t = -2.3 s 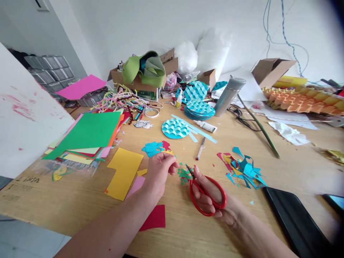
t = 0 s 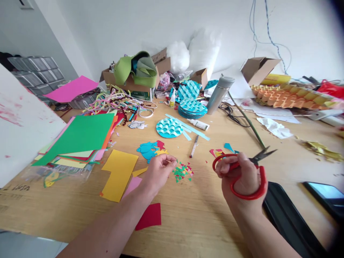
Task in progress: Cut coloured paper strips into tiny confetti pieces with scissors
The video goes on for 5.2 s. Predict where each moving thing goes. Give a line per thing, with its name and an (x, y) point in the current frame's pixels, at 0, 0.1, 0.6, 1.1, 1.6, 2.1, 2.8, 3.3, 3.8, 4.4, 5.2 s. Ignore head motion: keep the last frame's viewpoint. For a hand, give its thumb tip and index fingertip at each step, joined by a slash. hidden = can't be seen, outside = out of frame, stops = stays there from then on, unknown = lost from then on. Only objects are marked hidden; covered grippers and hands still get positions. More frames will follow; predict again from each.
red-handled scissors: (245, 169) (252, 166) (203, 171) (227, 158) (229, 156) (221, 160) (203, 180) (217, 168) (215, 169) (212, 170) (210, 170)
left hand: (178, 162)/(177, 163) (180, 162)/(179, 164) (185, 169)/(187, 172) (172, 166)/(184, 166) (174, 175)/(187, 175) (170, 174)/(185, 180) (168, 173)/(181, 175) (153, 141)/(153, 137) (147, 181)/(148, 183) (146, 179)/(147, 180) (124, 205)/(137, 196)
right hand: (238, 153)/(225, 167) (239, 152)/(227, 162) (183, 170)/(185, 164) (217, 155)/(217, 153) (225, 151)/(223, 148) (212, 157)/(207, 153) (195, 177)/(192, 182) (203, 162)/(200, 163) unknown

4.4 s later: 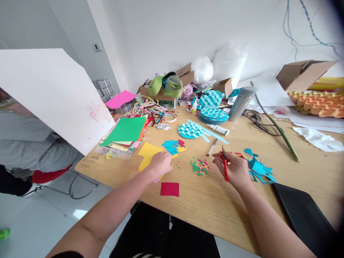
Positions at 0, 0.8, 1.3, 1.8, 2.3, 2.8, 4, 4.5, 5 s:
yellow paper strip: (165, 173) (165, 173) (158, 184) (150, 184) (195, 158) (199, 151) (202, 163) (190, 170) (200, 156)
left hand: (169, 165)/(170, 166) (154, 175)/(162, 173) (149, 205)/(153, 193) (140, 185)/(142, 185) (189, 154)/(186, 155) (187, 141)/(197, 150) (205, 160)/(202, 163) (205, 157)/(202, 161) (211, 146)/(207, 148)
right hand: (216, 159)/(213, 158) (215, 160)/(212, 159) (214, 160)/(211, 159) (209, 160)/(208, 161) (208, 158)/(206, 159) (214, 153)/(213, 158) (206, 157)/(207, 165) (207, 153)/(204, 166) (209, 150)/(203, 166)

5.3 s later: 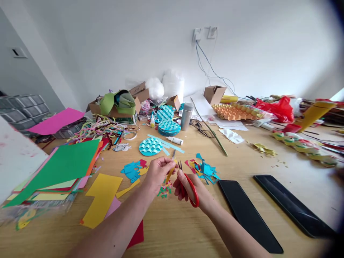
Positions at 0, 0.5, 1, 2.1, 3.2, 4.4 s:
red-handled scissors: (187, 185) (195, 189) (197, 192) (201, 193) (206, 182) (181, 179)
yellow paper strip: (170, 173) (180, 177) (180, 182) (182, 182) (175, 192) (157, 180)
left hand: (178, 162)/(176, 164) (189, 168)/(186, 170) (190, 171)/(188, 174) (192, 172)/(190, 174) (194, 183)/(190, 184) (151, 173)/(157, 179)
right hand: (177, 169)/(175, 189) (183, 176)/(184, 193) (183, 178)/(187, 197) (186, 179)/(191, 200) (188, 177)/(189, 176) (164, 177)/(166, 175)

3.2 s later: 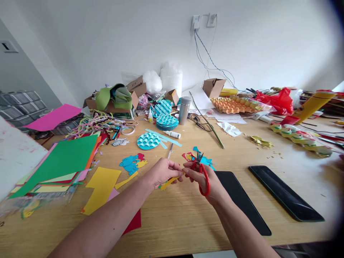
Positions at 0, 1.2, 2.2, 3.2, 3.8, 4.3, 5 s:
red-handled scissors: (200, 173) (176, 170) (161, 194) (167, 181) (167, 185) stops
yellow paper strip: (170, 182) (153, 172) (142, 167) (144, 165) (146, 167) stops
left hand: (188, 174)/(185, 174) (147, 165)/(153, 170) (149, 168)/(150, 170) (154, 163)/(155, 166) (156, 166)/(158, 169) stops
right hand: (183, 168)/(184, 168) (160, 168)/(162, 167) (151, 179)/(150, 201) (156, 169)/(159, 193) (155, 174)/(160, 197) stops

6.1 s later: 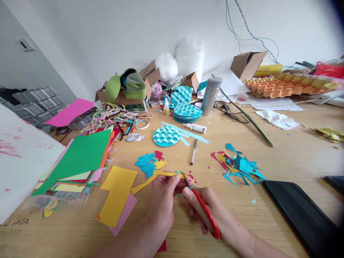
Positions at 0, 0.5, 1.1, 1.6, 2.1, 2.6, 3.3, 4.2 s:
yellow paper strip: (169, 174) (170, 173) (176, 179) (178, 178) (180, 179) (184, 177) stops
left hand: (182, 174)/(186, 177) (177, 169)/(176, 171) (178, 175)/(177, 178) (180, 177)/(178, 181) (184, 174)/(183, 178) stops
right hand: (180, 190)/(192, 214) (180, 188)/(193, 214) (176, 191)/(192, 216) (178, 191)/(192, 216) (185, 182)/(189, 212) (185, 185)/(189, 213) (183, 184)/(190, 210) (182, 185)/(191, 209)

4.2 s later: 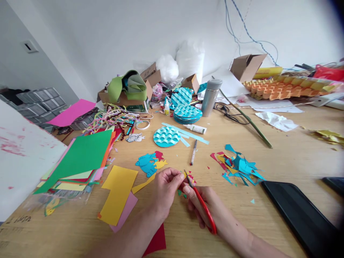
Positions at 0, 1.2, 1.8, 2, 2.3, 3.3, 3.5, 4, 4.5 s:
left hand: (186, 174)/(184, 179) (184, 174)/(180, 177) (181, 177)/(179, 179) (181, 178)/(178, 179) (180, 179)/(177, 180) (180, 180)/(178, 181) (180, 180)/(178, 181) (180, 180)/(178, 180) (179, 177)/(177, 179)
right hand: (182, 185)/(190, 209) (184, 183)/(190, 211) (183, 188)/(191, 218) (181, 190)/(192, 218) (179, 195)/(195, 220) (177, 195)/(194, 219) (177, 195)/(194, 219) stops

